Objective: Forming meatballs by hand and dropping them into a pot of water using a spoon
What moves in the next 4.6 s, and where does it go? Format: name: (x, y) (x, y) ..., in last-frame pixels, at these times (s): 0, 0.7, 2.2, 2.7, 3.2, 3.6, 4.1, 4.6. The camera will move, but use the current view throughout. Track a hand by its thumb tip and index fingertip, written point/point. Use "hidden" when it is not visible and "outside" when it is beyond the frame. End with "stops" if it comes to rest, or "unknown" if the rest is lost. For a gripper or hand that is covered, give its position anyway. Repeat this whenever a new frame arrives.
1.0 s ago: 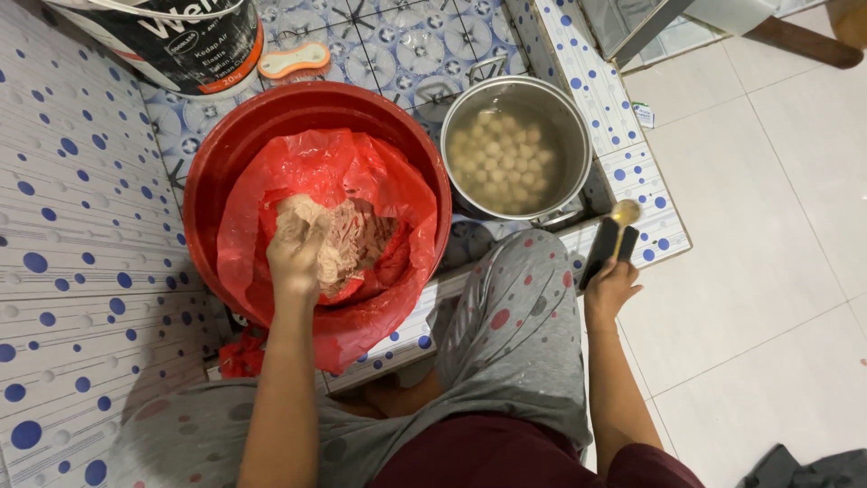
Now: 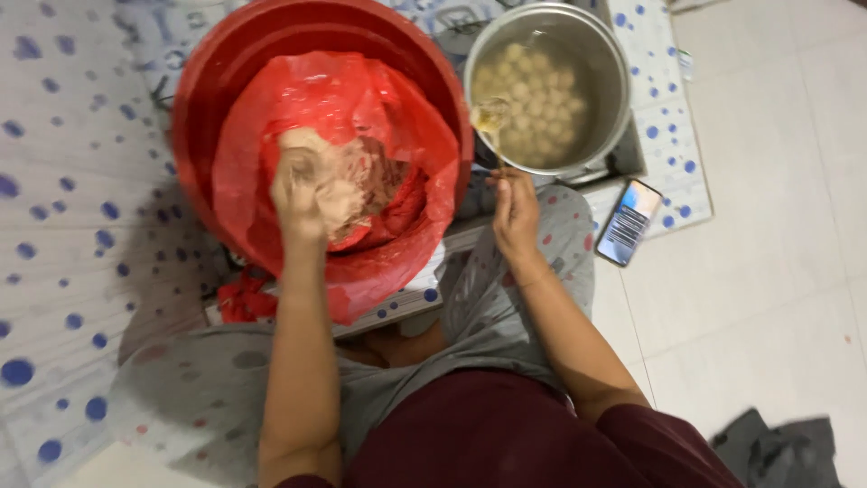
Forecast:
gold metal spoon: (493, 138) (495, 137) (494, 136) (492, 137) (393, 146) (330, 165) (375, 193) (584, 100)
handful of pale meat paste: (309, 179) (319, 185) (322, 185) (323, 184) (325, 186) (326, 191) (344, 190) (344, 183)
small pale meatball: hidden hidden hidden hidden (319, 174) (315, 174) (357, 182) (567, 84)
left hand: (296, 153)/(314, 164) (354, 167)/(334, 180) (359, 173)/(337, 154) (336, 161)/(334, 169) (362, 177)/(340, 161) (360, 178)/(344, 189) (356, 189)/(360, 189) (352, 177)/(353, 169)
right hand: (507, 182)/(490, 184) (504, 183)/(490, 190) (501, 182)/(492, 193) (500, 181)/(488, 187) (447, 184)/(434, 174) (397, 203)/(381, 194) (419, 211)/(409, 210) (608, 120)/(605, 117)

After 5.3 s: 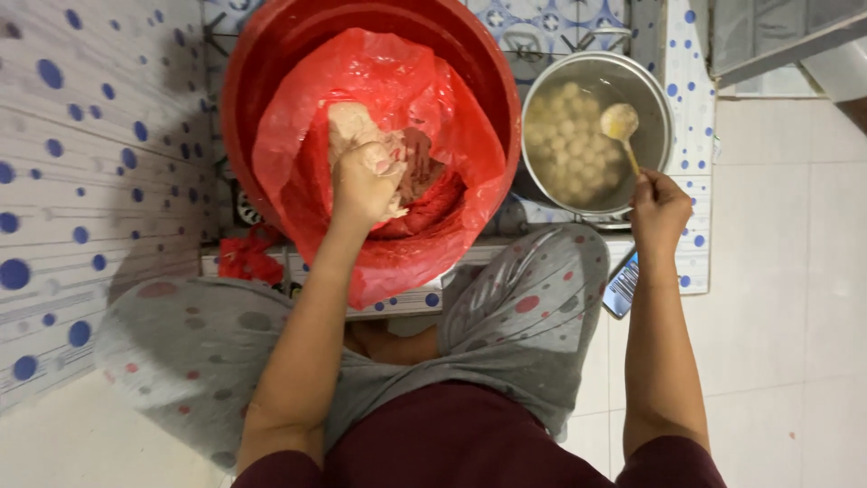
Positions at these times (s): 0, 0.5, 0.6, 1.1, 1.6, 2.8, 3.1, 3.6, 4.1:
gold metal spoon: (626, 141) (417, 220) (413, 216) (413, 217) (519, 176) (511, 170) (514, 169) (521, 174) (524, 178)
handful of pale meat paste: (381, 165) (370, 170) (372, 171) (347, 159) (363, 170) (365, 185) (365, 196) (376, 252) (419, 309)
left hand: (398, 166)/(388, 169) (410, 168)/(383, 152) (411, 171)/(399, 149) (366, 138)/(358, 128) (384, 157)/(365, 174) (398, 166)/(387, 164) (408, 204)/(387, 180) (416, 243)/(401, 234) (507, 283)/(452, 306)
right hand: (644, 178)/(637, 172) (455, 239)/(446, 233) (454, 233)/(444, 230) (455, 238)/(447, 231) (532, 217)/(527, 208) (525, 208)/(522, 198) (526, 208)/(523, 198) (533, 212)/(528, 202) (536, 214)/(529, 201)

